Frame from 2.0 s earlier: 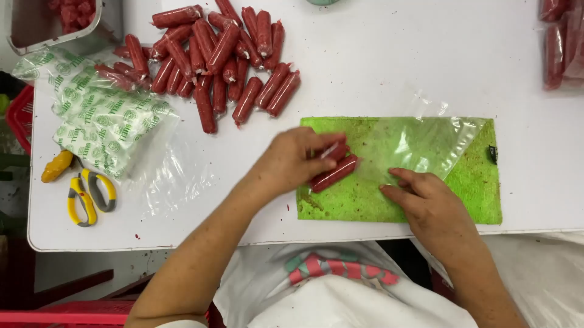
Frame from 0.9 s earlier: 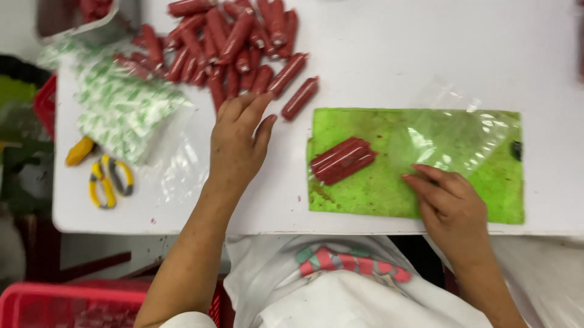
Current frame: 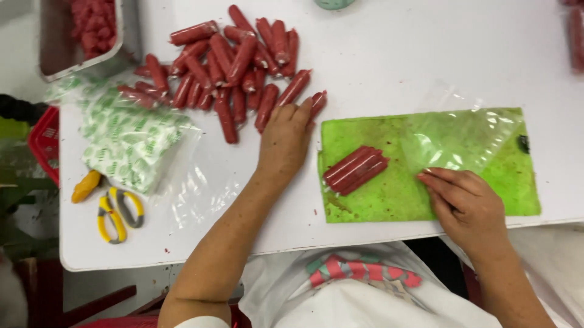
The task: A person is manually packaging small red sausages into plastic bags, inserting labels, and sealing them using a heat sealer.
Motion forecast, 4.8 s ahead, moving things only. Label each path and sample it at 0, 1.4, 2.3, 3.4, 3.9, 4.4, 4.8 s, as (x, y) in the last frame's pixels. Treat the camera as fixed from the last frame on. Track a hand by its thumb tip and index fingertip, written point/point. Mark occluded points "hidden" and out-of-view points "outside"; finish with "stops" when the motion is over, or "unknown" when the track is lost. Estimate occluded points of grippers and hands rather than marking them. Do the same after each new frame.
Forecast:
clear plastic bag: (456, 138) (463, 138) (463, 138) (455, 133) (461, 133) (448, 163) (459, 171)
yellow wrapped piece: (87, 186) (174, 154) (320, 119) (223, 164) stops
bunch of red sausages: (355, 169) (355, 169) (355, 169) (355, 169) (372, 192) (367, 194) (370, 201)
red sausage: (315, 106) (308, 137) (308, 137) (334, 149) hidden hidden hidden
left hand: (311, 124)/(309, 98) (179, 167)/(150, 134) (323, 126)/(326, 106) (339, 161)/(349, 134) (368, 219)/(379, 167) (387, 214)/(368, 175) (395, 206)/(379, 167)
right hand: (431, 188)/(421, 177) (434, 184)/(423, 177) (436, 189)/(423, 179) (431, 186)/(410, 174) (434, 190)/(411, 148) (411, 212)/(381, 177) (389, 211)/(373, 175)

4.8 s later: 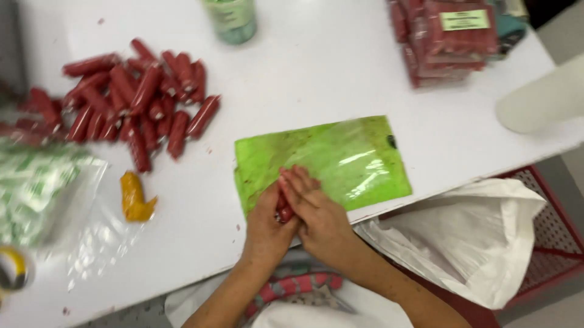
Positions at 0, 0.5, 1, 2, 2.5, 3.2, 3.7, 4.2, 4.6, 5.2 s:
clear plastic bag: (347, 169) (335, 162) (328, 168) (321, 168) (328, 166) (347, 152) (330, 147) (319, 146) (332, 144) (341, 144)
bunch of red sausages: (286, 208) (306, 175) (327, 172) (324, 168) (329, 167) (349, 148) (330, 147) (319, 141) (331, 141) (339, 146)
red sausage: (203, 117) (203, 117) (203, 117) (233, 160) (318, 178) hidden hidden hidden hidden hidden
left hand: (306, 208)/(289, 176) (296, 220)/(309, 162) (298, 211)/(307, 154) (246, 166)/(237, 158) (319, 186)/(321, 169) (313, 189)/(294, 170) (304, 200)/(296, 197) (334, 188)/(328, 162) (352, 185)/(344, 159) (367, 177)/(351, 166)
right hand: (302, 214)/(280, 182) (308, 217)/(282, 174) (359, 177)/(361, 171) (345, 167)/(346, 140) (348, 167)/(343, 141) (367, 189)/(387, 132) (312, 171)/(304, 164) (351, 190)/(348, 187) (360, 193)/(353, 195) (370, 199)/(364, 204)

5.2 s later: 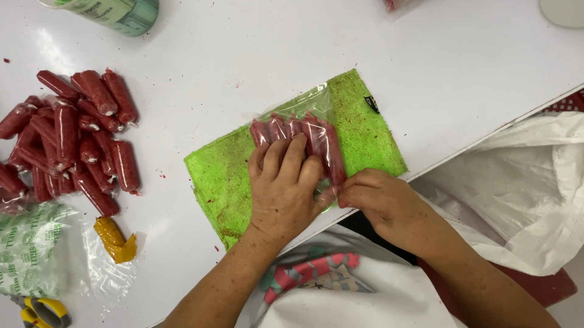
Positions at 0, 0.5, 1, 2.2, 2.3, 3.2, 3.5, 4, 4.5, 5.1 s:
clear plastic bag: (297, 137) (290, 125) (292, 128) (276, 166) (275, 166) (287, 163) (274, 163) (282, 159) (290, 162) (276, 218)
light green paper label: hidden hidden hidden hidden hidden hidden (217, 183) (269, 164) (298, 155) hidden
bunch of red sausages: (297, 138) (286, 117) (287, 116) (291, 165) (286, 168) (299, 165) (294, 159) (293, 158) (307, 156) (279, 207)
left hand: (337, 173)/(312, 166) (328, 174)/(310, 144) (306, 173)/(289, 148) (248, 204)/(201, 146) (211, 207)/(171, 149) outside (214, 194)/(209, 182) (268, 170)/(263, 170) (245, 167)/(275, 173) (273, 281)/(201, 183)
right hand: (349, 197)/(341, 205) (326, 209)/(336, 163) (346, 170)/(322, 139) (283, 207)/(267, 140) (281, 207)/(266, 142) (302, 207)/(285, 131) (300, 209)/(282, 125) (294, 208)/(282, 124) (293, 146)/(277, 108) (316, 181)/(305, 190)

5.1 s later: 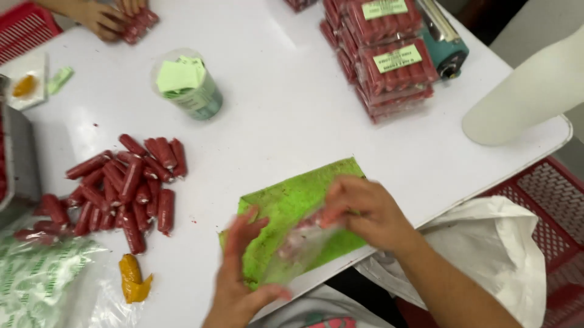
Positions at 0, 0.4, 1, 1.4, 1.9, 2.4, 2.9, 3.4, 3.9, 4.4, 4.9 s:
clear plastic bag: (301, 241) (321, 234) (314, 218) (400, 60) hidden hidden hidden hidden hidden hidden hidden
clear plastic bag: hidden hidden hidden hidden hidden (93, 310) outside (296, 218) (309, 209) (318, 202) (317, 205)
bunch of red sausages: (304, 233) (323, 242) (314, 218) (400, 63) hidden hidden hidden hidden hidden hidden hidden
red sausage: (130, 179) (130, 179) (130, 179) (130, 179) (130, 179) (130, 179) (130, 179) (130, 179) (129, 170) (256, 230) (256, 230)
left hand: (294, 295)/(248, 214) (311, 243)/(282, 220) (303, 238)/(297, 216) (306, 263)/(298, 231) (221, 266)/(188, 243) (75, 324)/(66, 314) outside (286, 232)/(274, 248) (139, 181)/(123, 169) (194, 172)/(182, 164) (246, 214)/(249, 200)
right hand: (330, 216)/(323, 221) (342, 218)/(349, 165) (327, 226)/(342, 176) (417, 42)/outside (324, 224)/(326, 186) (233, 304)/(218, 302) outside (293, 220)/(323, 158) (306, 250)/(299, 223) (307, 246)/(304, 242) (303, 248)/(303, 244)

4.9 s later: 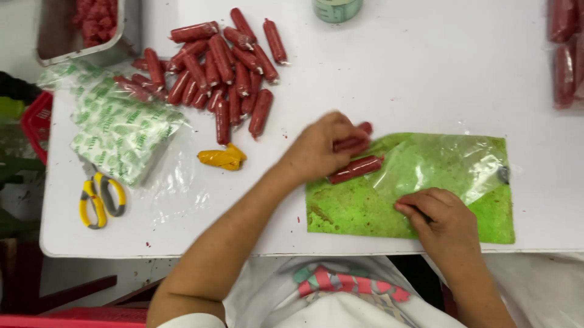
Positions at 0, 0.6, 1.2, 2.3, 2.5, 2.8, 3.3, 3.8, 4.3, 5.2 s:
clear plastic bag: (438, 171) (438, 171) (444, 174) (442, 167) (456, 176) (465, 171) (434, 168) (391, 173) (359, 175) (359, 173)
bunch of red sausages: (352, 140) (345, 157) (350, 157) (386, 217) (392, 214) (373, 201) (384, 197) (385, 175) (362, 176) (364, 179)
red sausage: (260, 113) (259, 99) (351, 155) hidden hidden hidden hidden hidden hidden hidden
left hand: (355, 148)/(363, 134) (281, 110)/(271, 90) (365, 189)/(383, 169) (379, 233)/(395, 210) (375, 238)/(410, 211) (396, 218)/(396, 177) (387, 229)/(387, 170) (378, 189)/(383, 139) (342, 194)/(351, 170) (286, 138)/(303, 136)
right hand: (398, 209)/(398, 204) (395, 209)/(390, 196) (401, 216)/(390, 202) (405, 226)/(399, 183) (424, 235)/(404, 184) (413, 216)/(391, 176) (390, 213)/(385, 173) (344, 231)/(320, 214) (403, 176)/(401, 160) (391, 173)/(391, 158)

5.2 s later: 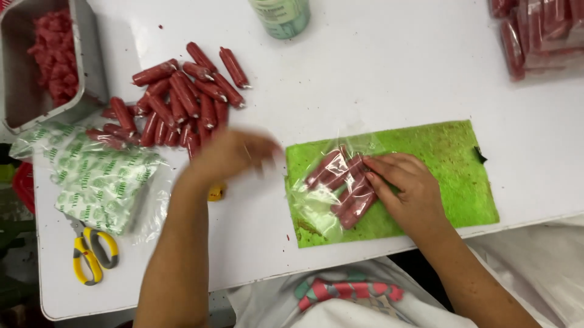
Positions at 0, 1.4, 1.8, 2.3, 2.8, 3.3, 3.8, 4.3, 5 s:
clear plastic bag: (336, 182) (344, 186) (358, 185) (367, 175) (358, 183) (357, 176) (339, 162) (355, 166) (361, 164)
bunch of red sausages: (345, 185) (346, 185) (359, 184) (368, 171) (358, 176) (358, 168) (337, 154) (356, 164) (360, 162)
red sausage: (234, 67) (331, 198) hidden hidden hidden hidden hidden hidden hidden
left hand: (259, 160)/(276, 155) (319, 218)/(314, 199) (349, 196)/(344, 197) (339, 215)/(324, 200) (340, 229)/(335, 224) (337, 226)/(329, 225) (324, 214)/(321, 194) (387, 200)/(373, 176) (387, 205)/(381, 171)
right hand: (366, 177)/(363, 162) (399, 160)/(386, 128) (373, 169)/(352, 133) (361, 217)/(349, 193) (367, 198)/(354, 185) (332, 203)/(328, 196) (373, 196)/(374, 187) (394, 214)/(385, 217) (397, 219)/(394, 225)

